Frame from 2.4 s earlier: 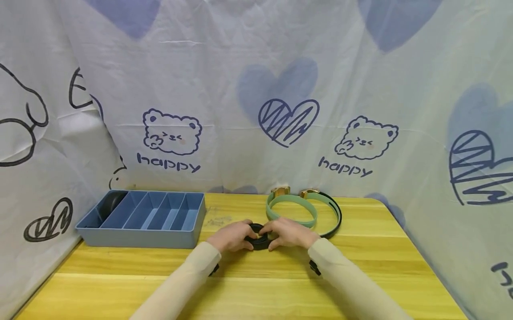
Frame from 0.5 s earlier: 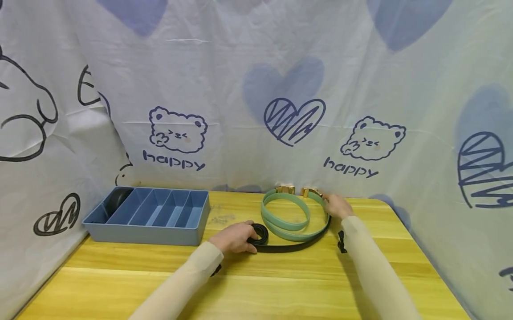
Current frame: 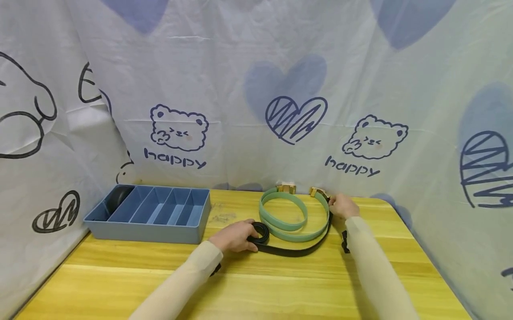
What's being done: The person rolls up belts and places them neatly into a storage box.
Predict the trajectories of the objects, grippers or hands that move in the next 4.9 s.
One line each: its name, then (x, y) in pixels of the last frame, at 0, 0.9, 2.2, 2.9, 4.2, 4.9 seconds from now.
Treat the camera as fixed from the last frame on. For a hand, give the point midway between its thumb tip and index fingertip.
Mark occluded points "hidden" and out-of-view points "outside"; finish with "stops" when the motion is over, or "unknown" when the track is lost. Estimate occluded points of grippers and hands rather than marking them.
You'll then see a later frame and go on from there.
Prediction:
right hand: (326, 206) (323, 204) (329, 201) (262, 233) stops

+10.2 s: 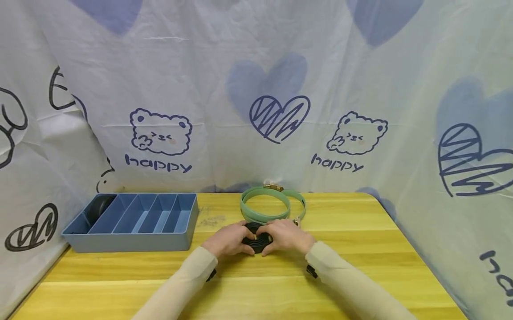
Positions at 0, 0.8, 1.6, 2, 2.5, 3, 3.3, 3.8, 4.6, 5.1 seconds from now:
black belt with gold buckle: (257, 239) (256, 239) (257, 238) (257, 238) (257, 237) (257, 237) (256, 237) (253, 236) (248, 210) (244, 208)
left hand: (255, 243) (254, 242) (253, 244) (252, 243) (252, 243) (253, 240) (255, 240) (250, 234) (245, 199) (242, 196)
right hand: (257, 239) (256, 240) (254, 239) (253, 237) (258, 233) (258, 236) (256, 238) (257, 238) (249, 218) (245, 217)

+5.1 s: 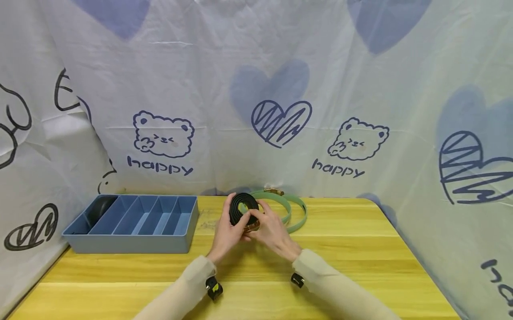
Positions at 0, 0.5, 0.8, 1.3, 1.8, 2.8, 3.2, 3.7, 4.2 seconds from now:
black belt with gold buckle: (244, 212) (237, 209) (219, 197) (139, 185) (106, 196) (124, 208) (125, 208) (126, 206) (116, 214)
left hand: (242, 200) (236, 197) (217, 187) (143, 176) (110, 185) (129, 200) (129, 203) (129, 203) (167, 206)
right hand: (245, 220) (246, 215) (254, 216) (269, 223) (264, 226) (231, 252) (239, 248) (246, 244) (268, 225)

